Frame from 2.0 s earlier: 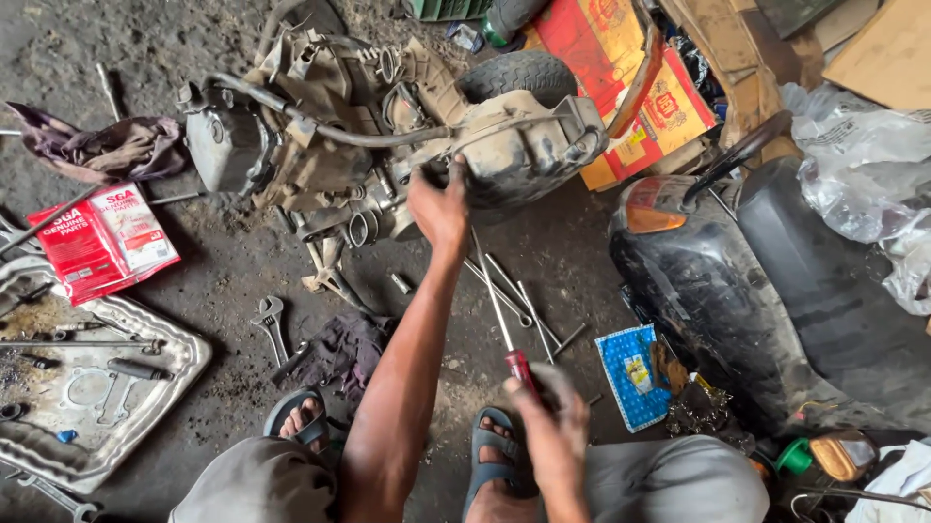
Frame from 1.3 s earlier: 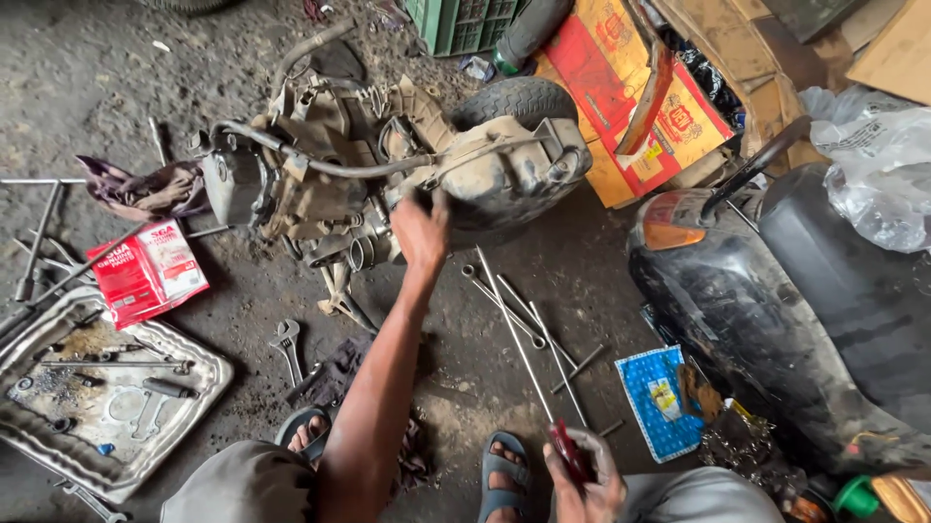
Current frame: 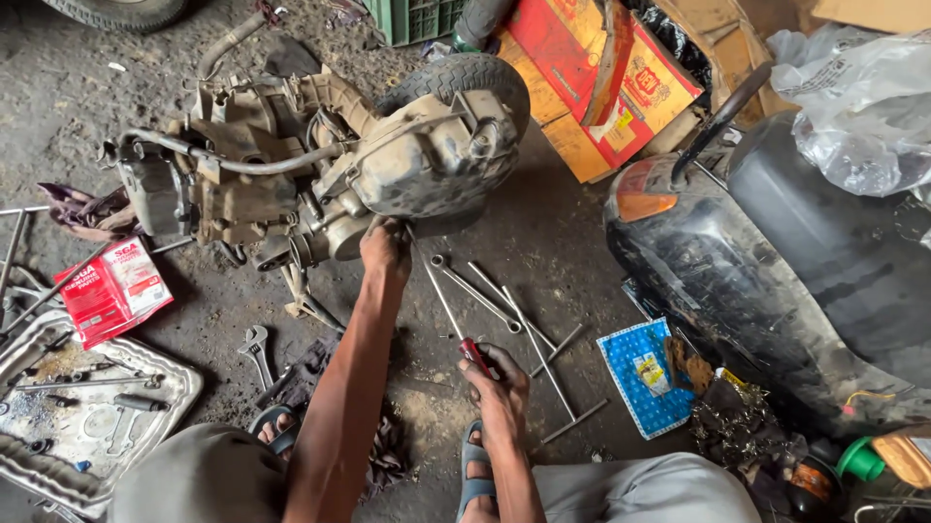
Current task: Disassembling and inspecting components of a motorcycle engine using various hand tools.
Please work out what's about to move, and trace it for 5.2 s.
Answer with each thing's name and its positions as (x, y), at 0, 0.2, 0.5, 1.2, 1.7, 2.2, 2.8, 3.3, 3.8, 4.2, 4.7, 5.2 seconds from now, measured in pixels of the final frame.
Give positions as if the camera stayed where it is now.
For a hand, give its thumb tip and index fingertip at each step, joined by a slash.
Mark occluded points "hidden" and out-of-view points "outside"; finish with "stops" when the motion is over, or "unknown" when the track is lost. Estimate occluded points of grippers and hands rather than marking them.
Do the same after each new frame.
long red-handled screwdriver: (454, 323) (452, 318) (457, 315) (444, 319) (454, 321) (451, 318) (449, 322) (451, 323) (467, 300) (460, 288) (445, 293) (458, 294)
left hand: (394, 221)/(394, 202) (402, 222)/(399, 203) (405, 225)/(396, 202) (410, 221)/(403, 201) (408, 219)/(403, 199) (407, 215)/(400, 197) (404, 218)/(399, 200) (413, 218)/(406, 203) (423, 216)/(414, 203) (429, 221)/(421, 204) (420, 222)/(436, 227) (416, 223)/(426, 232)
right hand: (466, 365)/(472, 351) (467, 363)/(475, 348) (470, 360)/(476, 345) (449, 372)/(459, 356) (460, 366)/(469, 352) (455, 368)/(466, 352) (457, 374)/(467, 354) (459, 378)/(468, 361) (498, 350)/(480, 346) (480, 347)/(478, 337) (453, 349)/(457, 327) (499, 346)/(498, 339)

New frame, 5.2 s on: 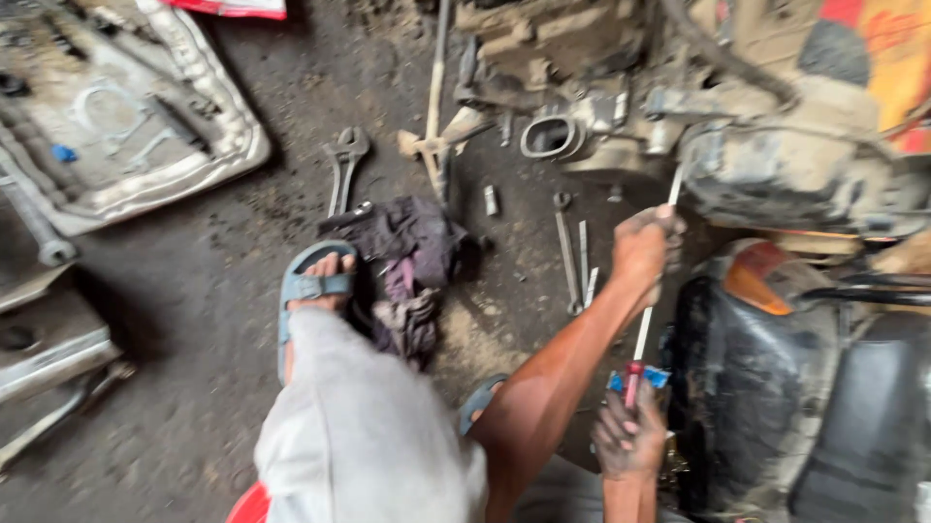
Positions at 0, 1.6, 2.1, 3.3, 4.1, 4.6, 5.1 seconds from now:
long red-handled screwdriver: (647, 311) (621, 321) (627, 306) (632, 315) (616, 312) (626, 324) (647, 350)
left hand: (674, 211)/(681, 232) (639, 206)/(642, 228) (637, 188)/(642, 207) (661, 187)/(656, 169) (662, 172)/(655, 156) (666, 178)/(656, 159) (633, 143)/(643, 143)
right hand: (644, 385)/(640, 375) (619, 389)/(594, 367) (620, 379)/(625, 362) (617, 364)/(620, 351) (600, 360)/(595, 353) (609, 366)/(599, 363) (630, 404)/(647, 401)

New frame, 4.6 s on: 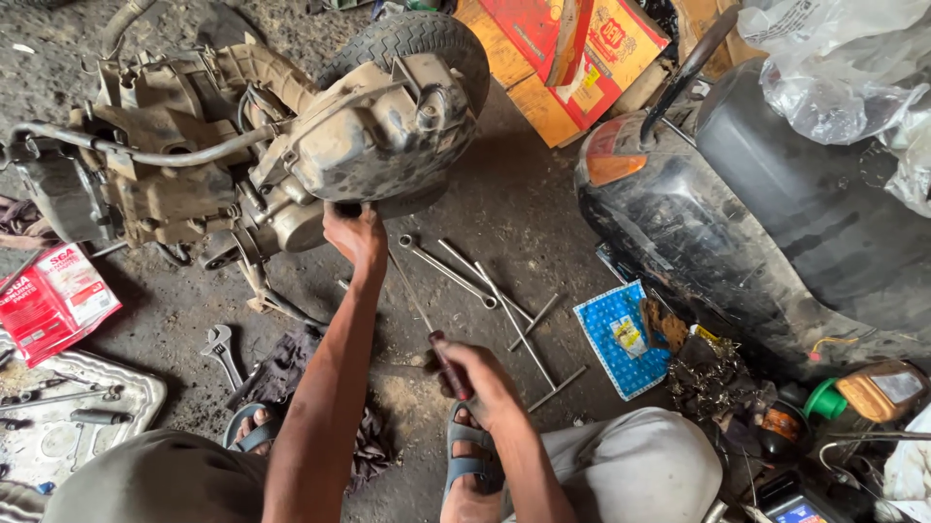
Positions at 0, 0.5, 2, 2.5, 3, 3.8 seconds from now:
long red-handled screwdriver: (423, 311) (447, 316) (488, 292) (473, 294) (463, 294) (461, 299)
left hand: (363, 195)/(346, 191) (332, 194)/(341, 187) (411, 198)/(407, 187) (414, 201)/(415, 190) (400, 193)/(404, 190) (400, 195)/(407, 190)
right hand: (433, 352)/(438, 353) (474, 364)/(482, 351) (505, 355)/(518, 340) (490, 341)/(502, 332) (486, 358)/(477, 340) (479, 361)/(474, 346)

